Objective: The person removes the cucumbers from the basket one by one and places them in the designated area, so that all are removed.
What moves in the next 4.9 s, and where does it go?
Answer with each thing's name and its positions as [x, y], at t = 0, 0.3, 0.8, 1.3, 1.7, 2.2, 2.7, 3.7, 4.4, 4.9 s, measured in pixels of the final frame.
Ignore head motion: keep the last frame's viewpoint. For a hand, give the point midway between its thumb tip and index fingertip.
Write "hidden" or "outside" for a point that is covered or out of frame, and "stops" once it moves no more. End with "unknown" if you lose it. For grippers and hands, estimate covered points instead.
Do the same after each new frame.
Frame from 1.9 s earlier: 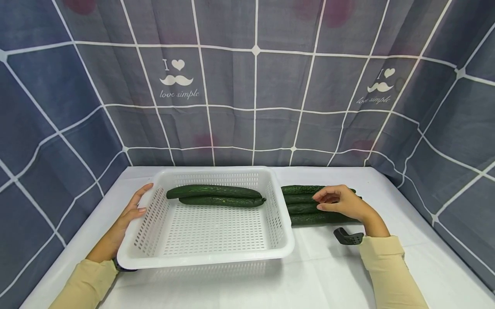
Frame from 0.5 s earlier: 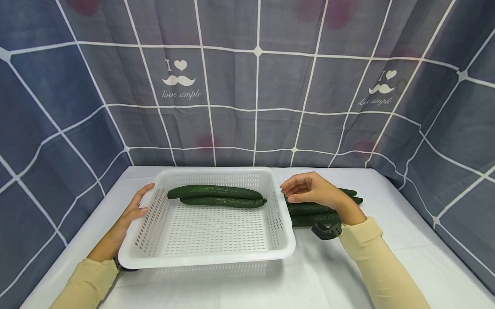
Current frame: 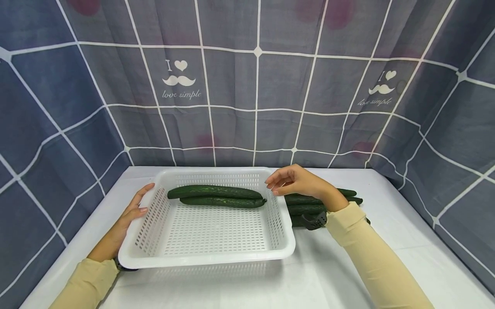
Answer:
right hand: [269, 191] [261, 189] [248, 187] [239, 180] [233, 179] [227, 181] [225, 184] [222, 192] [218, 196] [217, 194]

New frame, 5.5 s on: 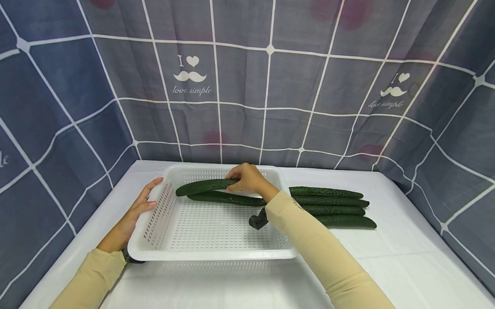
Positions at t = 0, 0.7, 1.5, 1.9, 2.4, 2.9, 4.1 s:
dark green cucumber: [220, 185] [220, 178] [226, 173] [235, 174] [255, 181] [277, 188] [318, 207]
right hand: [223, 186] [224, 180] [236, 174] [250, 176] [272, 183] [296, 191] [338, 209]

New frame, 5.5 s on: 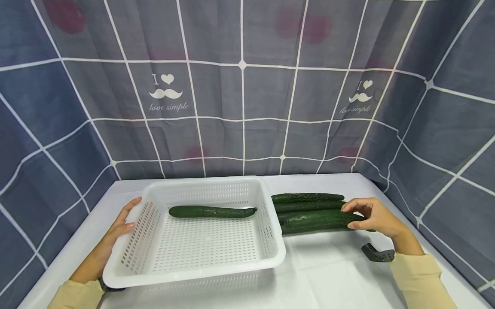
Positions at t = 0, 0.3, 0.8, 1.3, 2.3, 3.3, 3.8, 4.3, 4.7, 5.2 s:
dark green cucumber: [324, 221] [320, 223] [318, 226] [318, 230] [320, 235] stops
right hand: [347, 222] [339, 225] [329, 230] [326, 235] [323, 239] [317, 220] [307, 215] [295, 208] [282, 202] [265, 196]

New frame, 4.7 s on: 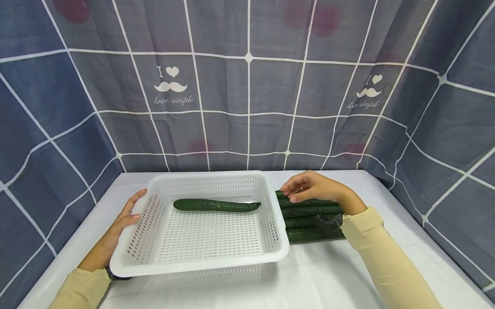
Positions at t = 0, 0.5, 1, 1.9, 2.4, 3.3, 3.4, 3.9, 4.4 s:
right hand: [286, 198] [269, 191] [254, 187] [224, 189] [217, 192] [217, 203] [216, 205] [212, 208] [211, 212]

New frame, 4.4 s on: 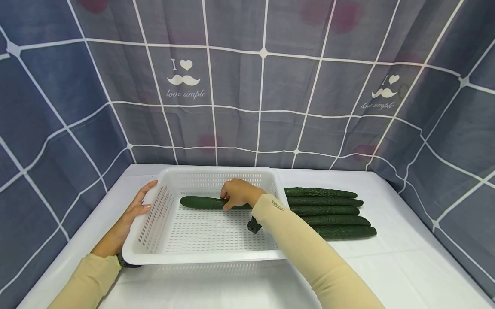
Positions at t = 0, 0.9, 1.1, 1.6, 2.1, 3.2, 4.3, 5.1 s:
dark green cucumber: [224, 203] [223, 192] [223, 189] [224, 185] [230, 186] [261, 194] [305, 209] [328, 217]
right hand: [219, 207] [216, 197] [215, 193] [218, 188] [227, 188] [269, 195] [310, 210] [333, 218]

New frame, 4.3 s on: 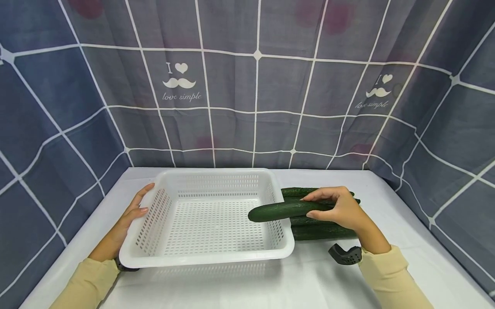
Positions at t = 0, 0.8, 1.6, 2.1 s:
dark green cucumber: [301, 209] [324, 216] [336, 227] [331, 232]
right hand: [306, 210] [329, 217] [348, 228] [339, 236]

